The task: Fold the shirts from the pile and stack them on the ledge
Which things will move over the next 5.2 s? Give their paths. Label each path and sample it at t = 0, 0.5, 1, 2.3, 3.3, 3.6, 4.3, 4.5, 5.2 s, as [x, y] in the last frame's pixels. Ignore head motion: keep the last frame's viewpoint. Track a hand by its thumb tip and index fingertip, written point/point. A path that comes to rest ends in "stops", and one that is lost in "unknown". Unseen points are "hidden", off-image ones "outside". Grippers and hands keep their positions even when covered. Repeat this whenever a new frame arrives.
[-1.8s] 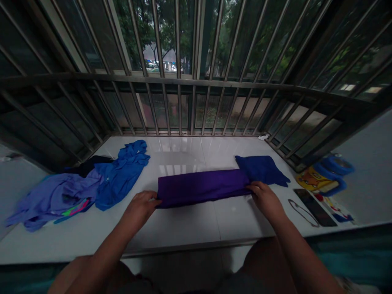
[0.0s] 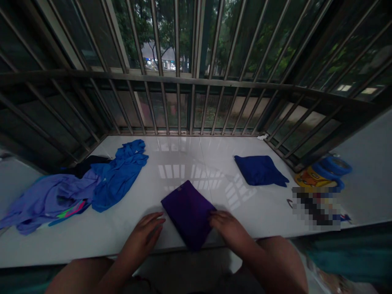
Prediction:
purple shirt: [189, 214] [196, 208] [194, 210] [262, 164] [261, 168] stops
blue T-shirt with white logos: [114, 185] [114, 185] [114, 185] [114, 185] [112, 181] [136, 191] [195, 218] [195, 222] [192, 223]
left hand: [160, 227]/[166, 221] [170, 216]/[175, 212] [165, 217]/[167, 214] [164, 220]/[168, 217] [127, 190]/[126, 187] [151, 208]/[155, 201] [181, 244]/[183, 227] [181, 254]/[182, 249] [162, 207]/[163, 190]
right hand: [216, 225]/[207, 223] [201, 227]/[196, 218] [196, 244]/[194, 224] [272, 135]/[276, 137] unknown

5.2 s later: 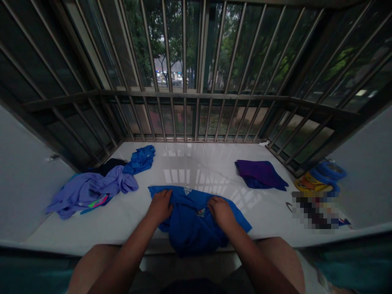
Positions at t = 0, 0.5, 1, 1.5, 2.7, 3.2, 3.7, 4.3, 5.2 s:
blue T-shirt with white logos: [196, 217] [192, 233] [188, 233] [182, 233] [192, 211] [190, 209] [198, 209] [188, 208] [192, 208]
left hand: [170, 204]/[171, 190] [158, 212]/[162, 209] unknown
right hand: [209, 206]/[206, 205] [220, 228]/[219, 227] unknown

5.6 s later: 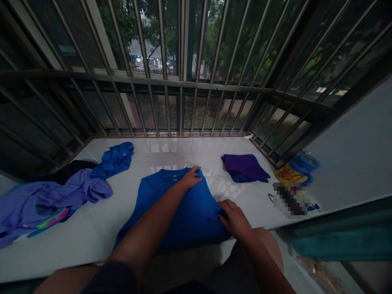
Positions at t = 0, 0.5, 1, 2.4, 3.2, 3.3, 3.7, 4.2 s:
left hand: [205, 179]/[202, 170] [198, 181]/[202, 175] [145, 180]/[143, 178] [156, 208]/[156, 193] [161, 176]/[160, 166] stops
right hand: [222, 214]/[217, 204] [224, 207]/[220, 201] [205, 173]/[207, 171] [198, 199]/[197, 186] [194, 169]/[196, 161] stops

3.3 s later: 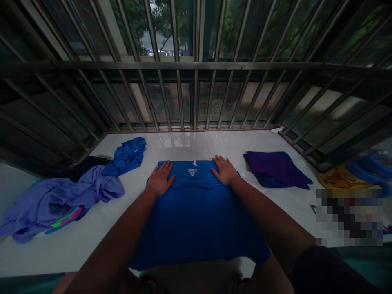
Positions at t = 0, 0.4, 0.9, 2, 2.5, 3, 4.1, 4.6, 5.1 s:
left hand: [174, 175]/[172, 164] [174, 175]/[173, 164] [174, 175]/[173, 164] [176, 176]/[172, 164] [164, 166]/[166, 156] [156, 170]/[157, 169] [154, 213]/[158, 203] [136, 260]/[154, 244] [136, 238]/[138, 237]
right hand: [211, 168]/[213, 159] [211, 168]/[213, 159] [211, 168]/[213, 159] [211, 167]/[213, 159] [213, 165]/[214, 156] [226, 167]/[222, 164] [239, 201]/[228, 195] [270, 254]/[252, 236] [268, 234]/[259, 229]

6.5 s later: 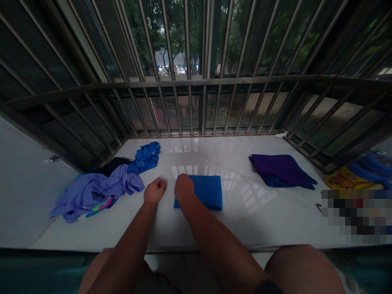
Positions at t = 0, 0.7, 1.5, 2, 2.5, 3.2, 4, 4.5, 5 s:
purple shirt: [282, 168] [282, 168] [282, 168] [282, 168] [268, 171] [278, 152] [278, 187] stops
blue T-shirt with white logos: [201, 192] [205, 212] [222, 209] [268, 148] [277, 165] [280, 146] [283, 172] stops
blue T-shirt with white logos: [145, 157] [145, 157] [145, 157] [145, 157] [145, 157] [145, 157] [145, 157] [145, 157] [160, 169]
left hand: [164, 182]/[164, 187] [164, 183]/[164, 187] [165, 183]/[164, 188] [165, 183]/[164, 189] [165, 183]/[164, 188] [165, 183]/[164, 188] [163, 182]/[164, 186] [163, 177]/[159, 168] [183, 198]/[178, 186]
right hand: [183, 179]/[182, 177] [232, 223]/[227, 226] [238, 191]/[240, 195] [280, 135]/[282, 136] [292, 159]/[301, 162] [283, 153]/[281, 149] [243, 211]/[241, 208] stops

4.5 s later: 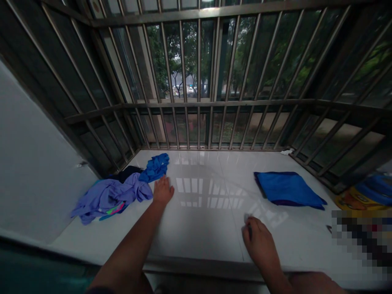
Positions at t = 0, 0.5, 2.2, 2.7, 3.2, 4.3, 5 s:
blue T-shirt with white logos: [156, 167] [169, 179] [163, 276] [171, 258] [183, 238] [184, 239] hidden
left hand: [171, 186]/[167, 178] [189, 208]/[184, 196] unknown
right hand: [246, 227]/[245, 223] [247, 226]/[246, 224] outside/[199, 279] [228, 249]/[231, 249] [240, 211]/[240, 218] [204, 223]/[194, 217] unknown

